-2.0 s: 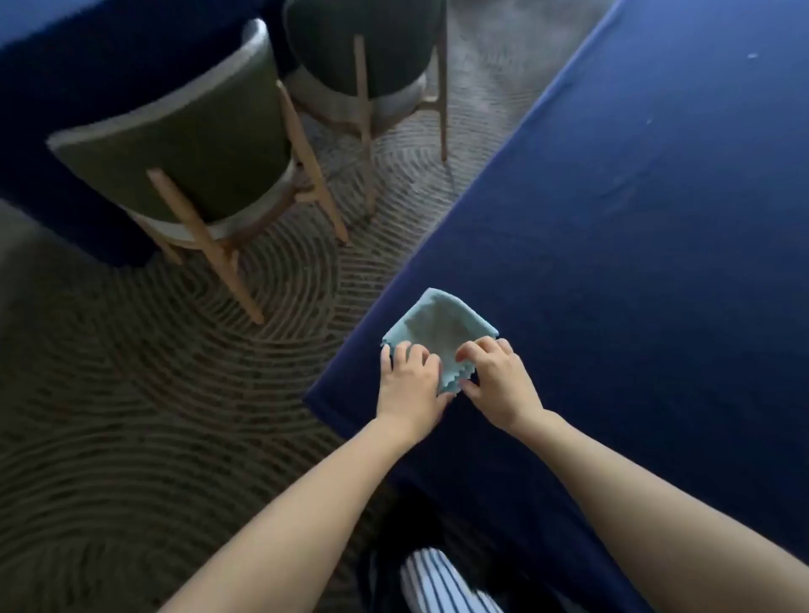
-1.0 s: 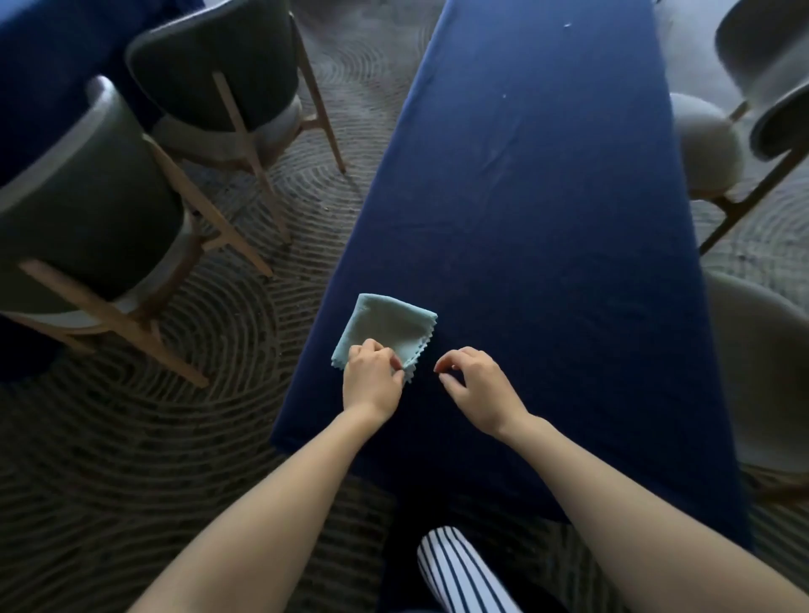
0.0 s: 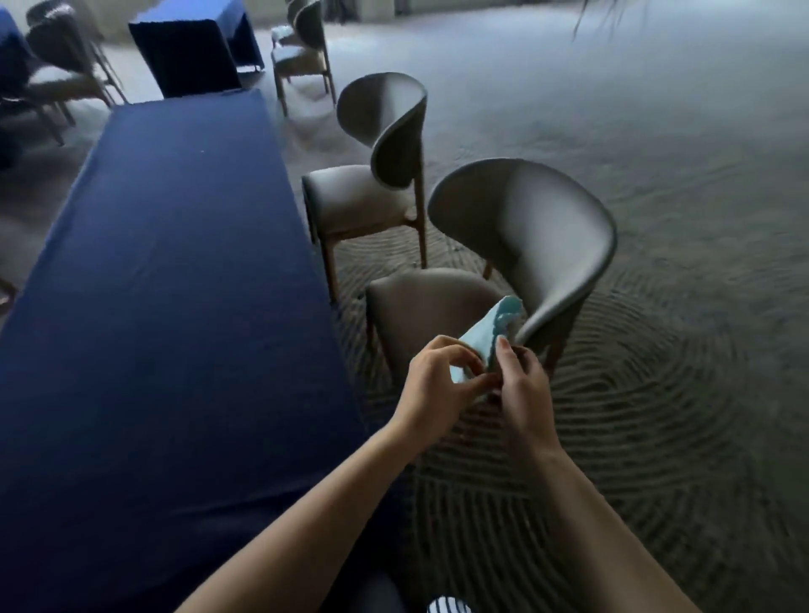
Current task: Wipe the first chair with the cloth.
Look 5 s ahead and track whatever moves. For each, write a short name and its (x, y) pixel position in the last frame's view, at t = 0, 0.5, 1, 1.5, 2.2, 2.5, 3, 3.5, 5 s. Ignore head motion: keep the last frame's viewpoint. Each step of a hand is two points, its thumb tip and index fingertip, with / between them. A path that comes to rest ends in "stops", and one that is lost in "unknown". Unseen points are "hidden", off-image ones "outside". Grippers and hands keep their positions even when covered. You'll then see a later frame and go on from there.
light blue cloth: (483, 337) (633, 323) (643, 223) (630, 197) (602, 214) (609, 230) (587, 248) (572, 288) (580, 208)
left hand: (497, 377)/(486, 369) (653, 306)/(636, 303) (637, 200)/(634, 199) (597, 180)/(604, 184) (560, 208)/(552, 219) (617, 232)/(579, 226) (607, 261)/(585, 252) (575, 299)/(563, 286) (581, 209)/(569, 211)
right hand: (498, 339)/(485, 344) (652, 297)/(639, 301) (664, 204)/(655, 210) (642, 169)/(640, 177) (586, 164)/(581, 170) (605, 217)/(575, 208) (612, 258)/(583, 249) (589, 298)/(569, 290) (589, 203)/(575, 207)

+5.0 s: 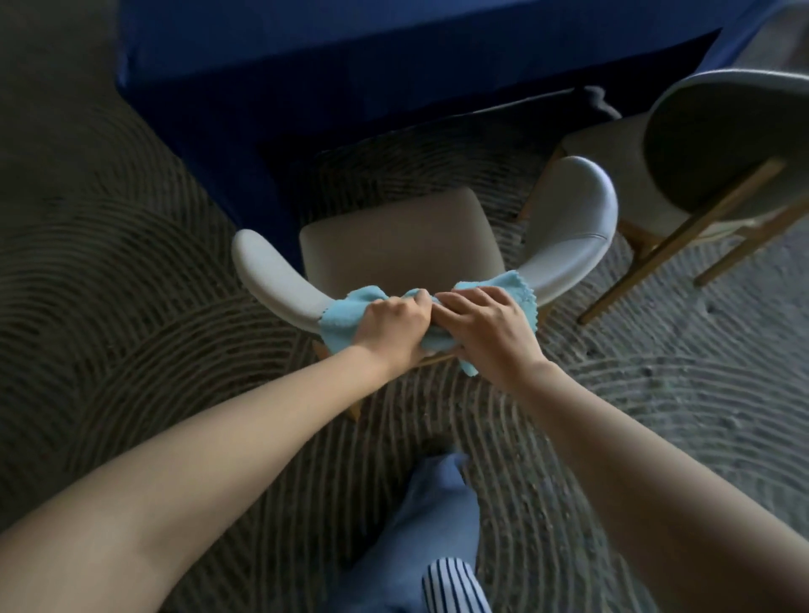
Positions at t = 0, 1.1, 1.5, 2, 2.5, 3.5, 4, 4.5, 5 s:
light blue cloth: (432, 320) (570, 230) (577, 197) (576, 206) (580, 222) (507, 288) (464, 301) (416, 305) (331, 312)
left hand: (443, 333)/(423, 298) (573, 243)/(564, 223) (588, 200)/(564, 184) (592, 201)/(550, 160) (591, 227)/(571, 221) (499, 307)/(497, 278) (448, 321)/(441, 295) (387, 328)/(384, 302) (301, 310)/(305, 286)
right hand: (446, 341)/(429, 306) (589, 245)/(570, 222) (593, 208)/(566, 188) (583, 212)/(548, 171) (595, 258)/(573, 205) (531, 334)/(505, 282) (496, 346)/(454, 301) (434, 334)/(400, 307) (357, 349)/(331, 304)

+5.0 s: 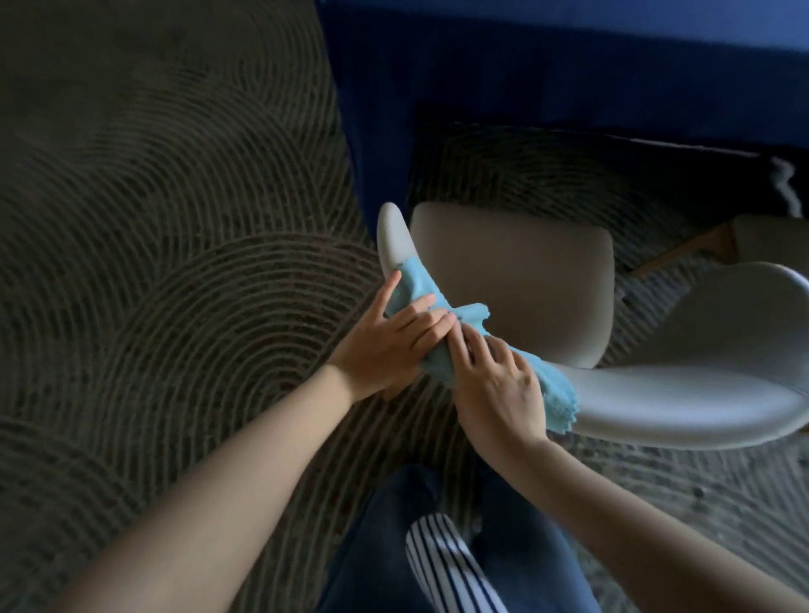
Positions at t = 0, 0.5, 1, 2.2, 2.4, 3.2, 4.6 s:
light blue cloth: (461, 345) (432, 307) (408, 270) (432, 305) (445, 319) (593, 396) (760, 340)
left hand: (435, 333)/(446, 307) (404, 299)/(416, 267) (377, 259)/(391, 227) (391, 310)/(408, 261) (399, 353)/(412, 296) (566, 415)/(551, 390) (768, 368)/(761, 311)
right hand: (471, 395)/(461, 334) (420, 340)/(417, 271) (394, 288)/(401, 225) (418, 365)/(419, 298) (445, 379)/(432, 314) (619, 443)/(588, 398) (775, 380)/(762, 331)

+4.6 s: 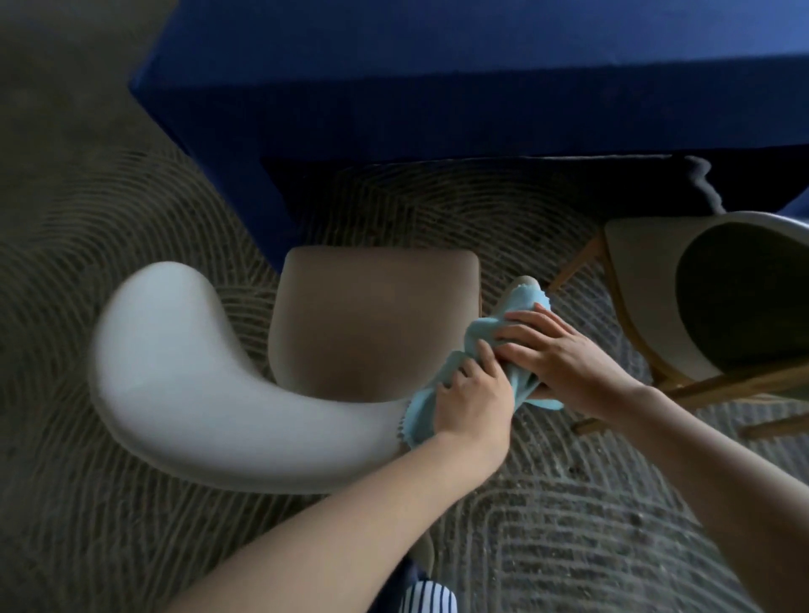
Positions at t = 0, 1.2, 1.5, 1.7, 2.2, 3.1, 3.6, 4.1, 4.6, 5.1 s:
light blue cloth: (483, 360) (485, 364) (453, 399) (416, 425) (327, 445) (174, 417) (154, 376) (143, 329) (148, 313) (137, 329)
left hand: (487, 390)/(473, 330) (480, 397)/(466, 348) (434, 458)/(430, 418) (391, 455)/(396, 418) (291, 464)/(306, 428) (138, 412)/(155, 387) (130, 364)/(137, 340) (118, 324)/(151, 289) (129, 300)/(163, 267) (104, 325)/(134, 290)
right hand: (510, 401)/(488, 350) (482, 393)/(465, 344) (471, 469)/(453, 401) (434, 495)/(419, 417) (354, 508)/(338, 439) (164, 480)/(182, 415) (123, 426)/(157, 376) (129, 353)/(147, 306) (121, 325)/(157, 284) (114, 381)/(125, 310)

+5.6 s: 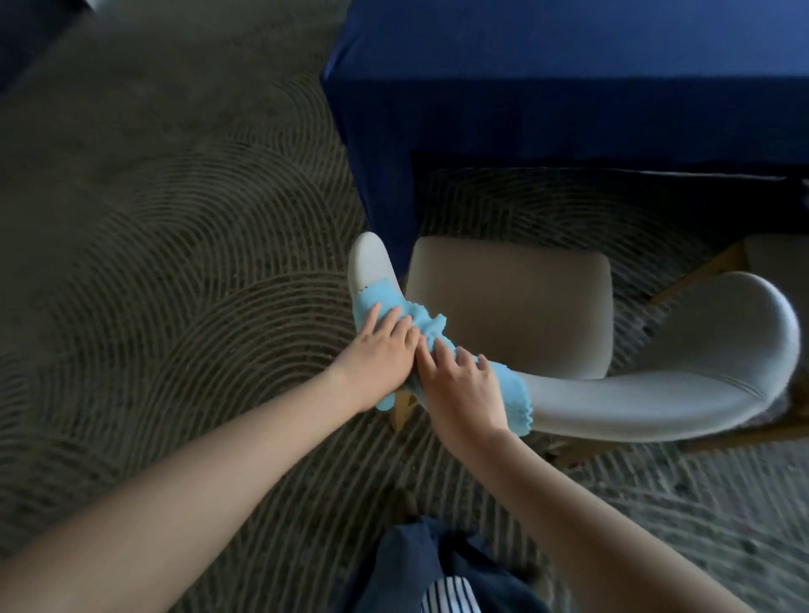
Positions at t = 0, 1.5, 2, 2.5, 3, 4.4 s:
light blue cloth: (432, 350) (722, 364) (721, 335) (726, 317) (708, 301) outside
left hand: (404, 341)/(416, 313) (742, 367)/(725, 321) (747, 333)/(716, 305) (732, 308)/(704, 289) (726, 287)/(700, 277) outside
right hand: (434, 390)/(425, 336) (775, 418)/(753, 342) (755, 362)/(739, 312) (767, 313)/(742, 269) (758, 298)/(733, 257) outside

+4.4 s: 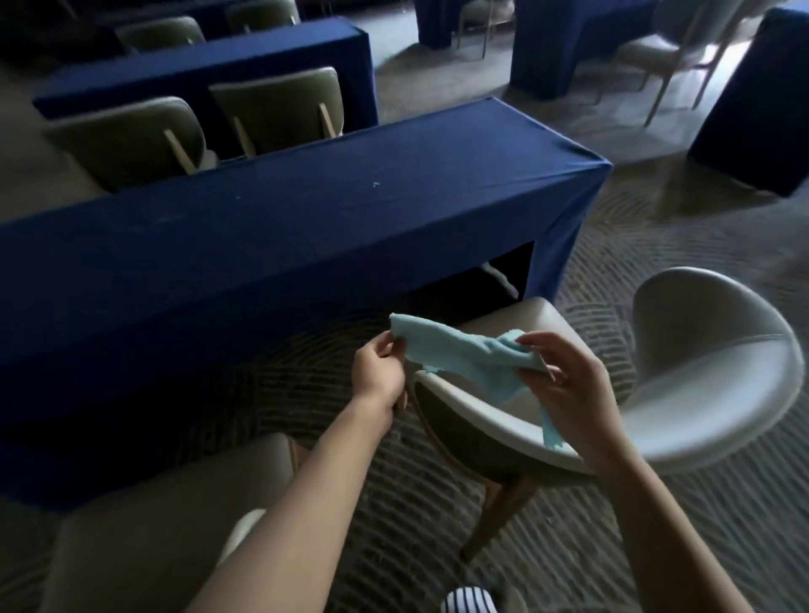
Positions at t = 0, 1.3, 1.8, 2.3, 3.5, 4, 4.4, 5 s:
light blue cloth: (470, 358) (530, 324) (529, 328) (521, 391) (487, 427) (466, 413) (477, 416) (525, 440)
left hand: (402, 333)/(404, 323) (523, 251)/(552, 245) (501, 306)/(541, 261) (529, 375)/(545, 353) (425, 411)/(429, 421) (446, 404)/(470, 352) (450, 421)/(454, 397) (476, 423)/(486, 405)
right hand: (517, 370)/(515, 349) (529, 320)/(540, 304) (591, 327)/(575, 282) (539, 387)/(554, 333) (507, 482)/(508, 472) (453, 420)/(475, 361) (449, 409)/(472, 394) (500, 470)/(517, 440)

